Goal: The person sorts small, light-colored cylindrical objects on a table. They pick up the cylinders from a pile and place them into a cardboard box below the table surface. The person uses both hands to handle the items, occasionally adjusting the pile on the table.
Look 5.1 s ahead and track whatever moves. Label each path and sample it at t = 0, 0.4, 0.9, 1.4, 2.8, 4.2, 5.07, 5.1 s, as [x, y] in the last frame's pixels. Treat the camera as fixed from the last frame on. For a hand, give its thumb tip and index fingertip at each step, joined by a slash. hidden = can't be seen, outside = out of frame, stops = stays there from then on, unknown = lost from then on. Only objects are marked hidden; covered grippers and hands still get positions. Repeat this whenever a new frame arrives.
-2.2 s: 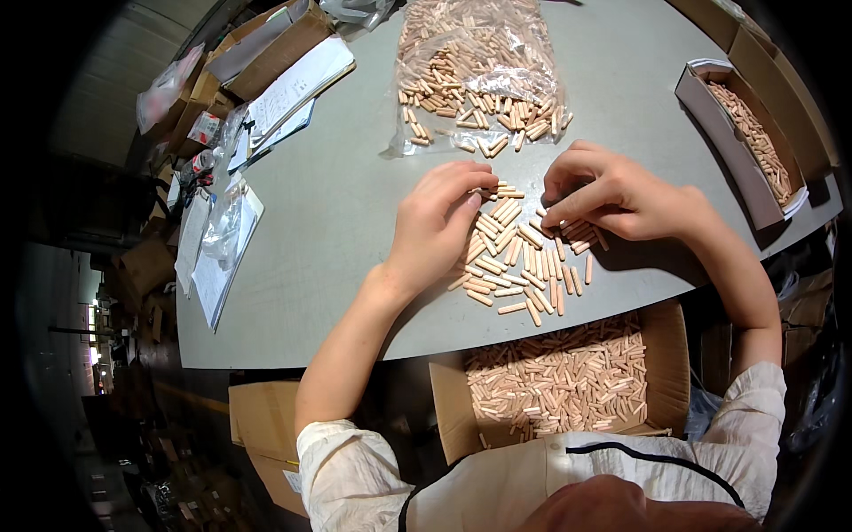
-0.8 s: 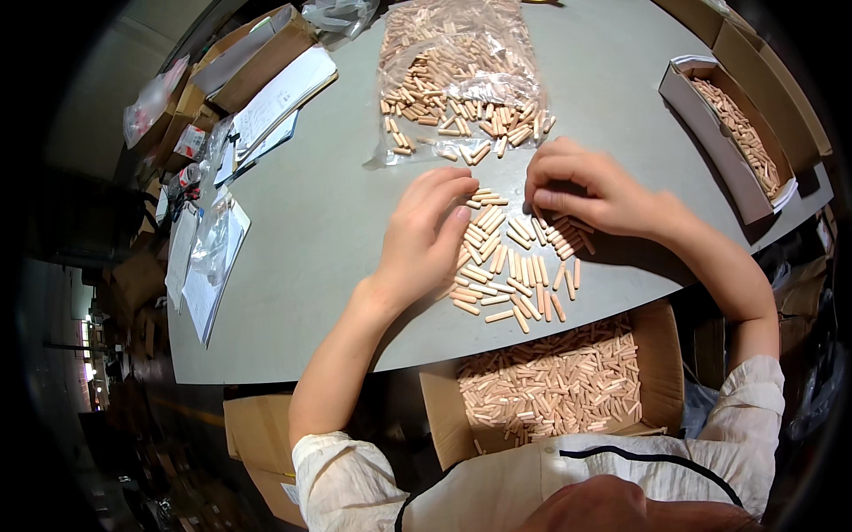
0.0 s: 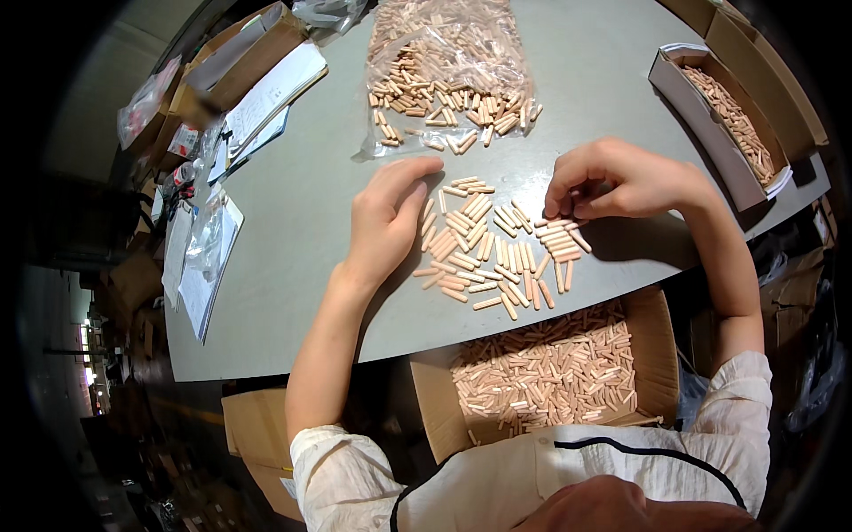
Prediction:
pile of small wooden dowels: [498, 247] [500, 247] [477, 248] [475, 255] [486, 267] hidden hidden hidden
pile of small wooden dowels: [461, 116] [461, 116] [461, 116] [461, 116] [461, 116] [453, 119] [484, 149] [484, 150]
left hand: [418, 186]/[434, 164] [421, 188]/[436, 167] [416, 177]/[433, 159] [406, 165]/[427, 150] [413, 166]/[439, 148] [445, 157]/[462, 128] [491, 134]/[482, 121] [492, 139]/[484, 125]
right hand: [579, 212]/[555, 208] [586, 226]/[553, 217] [556, 209]/[517, 180] [565, 214]/[517, 198] [540, 138]/[504, 162] [531, 239]/[512, 271] [551, 102]/[541, 93] [549, 106]/[538, 97]

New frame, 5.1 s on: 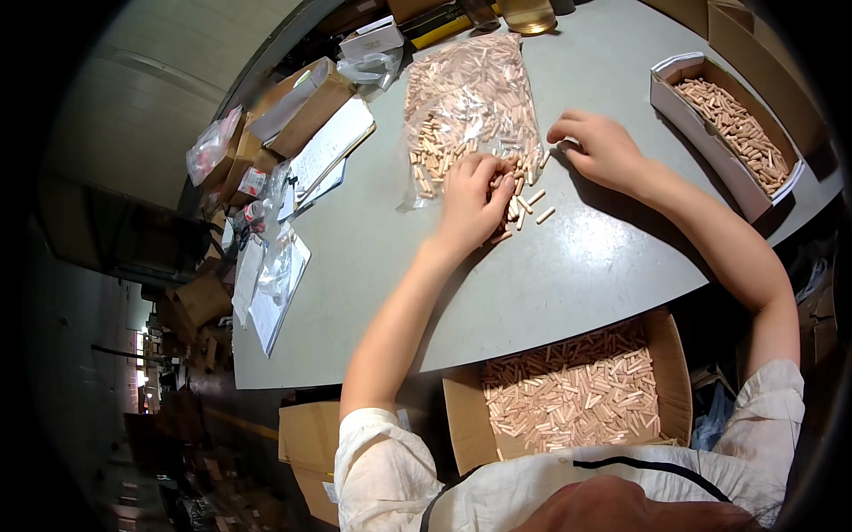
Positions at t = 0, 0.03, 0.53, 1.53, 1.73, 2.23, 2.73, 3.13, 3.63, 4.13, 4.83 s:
pile of small wooden dowels: [509, 194] [508, 196] [505, 254] [512, 265] [500, 264] [499, 267] [509, 248] [506, 246] [506, 256] stops
left hand: [511, 181]/[504, 170] [512, 186]/[505, 173] [514, 291]/[504, 240] [483, 226]/[468, 201] [416, 242]/[429, 217] [498, 322]/[438, 273] [520, 315]/[467, 261] [524, 308]/[489, 248] [454, 292]/[452, 258] [416, 292]/[437, 266] [421, 292]/[435, 272]
right hand: [561, 145]/[551, 137] [559, 149]/[550, 141] [550, 207]/[552, 198] [537, 254]/[497, 222] [547, 268]/[502, 234] [562, 345]/[501, 281] [549, 226]/[522, 187] [573, 183]/[540, 179] [582, 187]/[544, 182] [587, 198]/[556, 202] [603, 277]/[575, 271]

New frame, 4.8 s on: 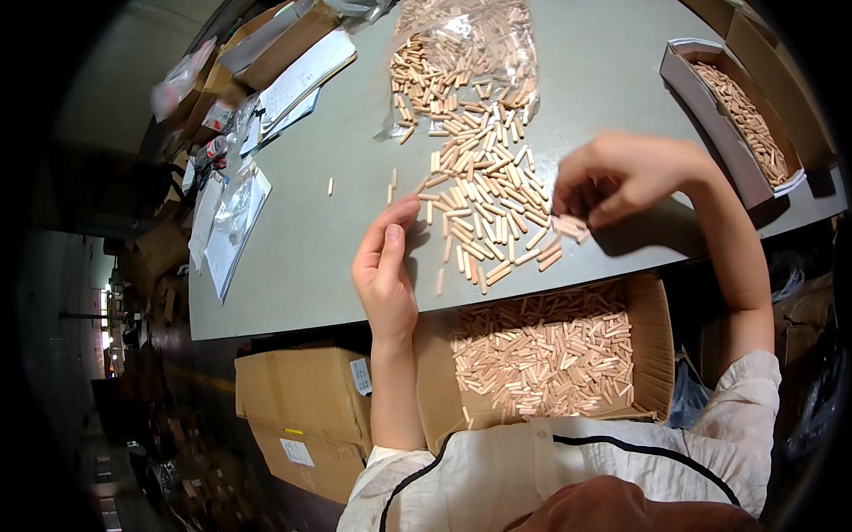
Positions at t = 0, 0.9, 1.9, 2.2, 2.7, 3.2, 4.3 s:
left hand: [392, 224]/[410, 204] [435, 259]/[416, 205] [431, 301]/[463, 276] [425, 288]/[427, 242] [437, 314]/[459, 282] [431, 247]/[443, 209] [420, 256]/[435, 225]
right hand: [597, 229]/[567, 219] [563, 140]/[537, 120] [563, 137]/[537, 125] [564, 136]/[534, 116] [561, 162]/[546, 162] [569, 236]/[539, 235] [561, 164]/[536, 161]

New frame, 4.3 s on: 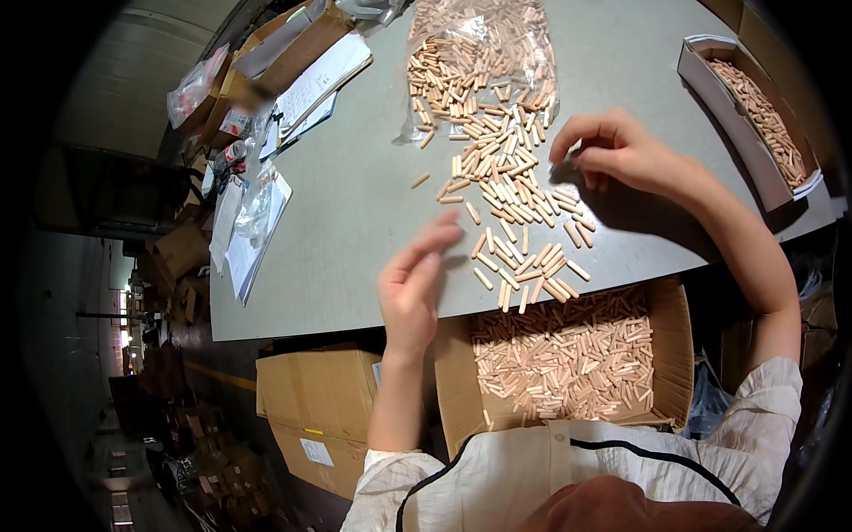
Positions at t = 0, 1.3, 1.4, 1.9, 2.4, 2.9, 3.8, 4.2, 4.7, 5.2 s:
pile of small wooden dowels: [516, 213] [516, 213] [516, 213] [517, 207] [519, 209] [520, 217] [520, 218] [519, 218] [514, 214] [509, 180]
left hand: [443, 260]/[457, 230] [456, 229]/[436, 190] [462, 231]/[447, 191] [475, 238]/[472, 192] [448, 236]/[460, 207] [435, 241]/[440, 213] [439, 242]/[450, 220] [443, 246]/[453, 223] [471, 269]/[497, 256] [467, 229]/[435, 192]
right hand: [583, 168]/[557, 164] [597, 87]/[599, 78] [645, 39]/[648, 32] [640, 81]/[624, 68] [592, 182]/[567, 168] [592, 223]/[573, 207] [586, 180]/[575, 171] [593, 222]/[573, 210] [583, 218]/[568, 215] [568, 163]/[542, 130]

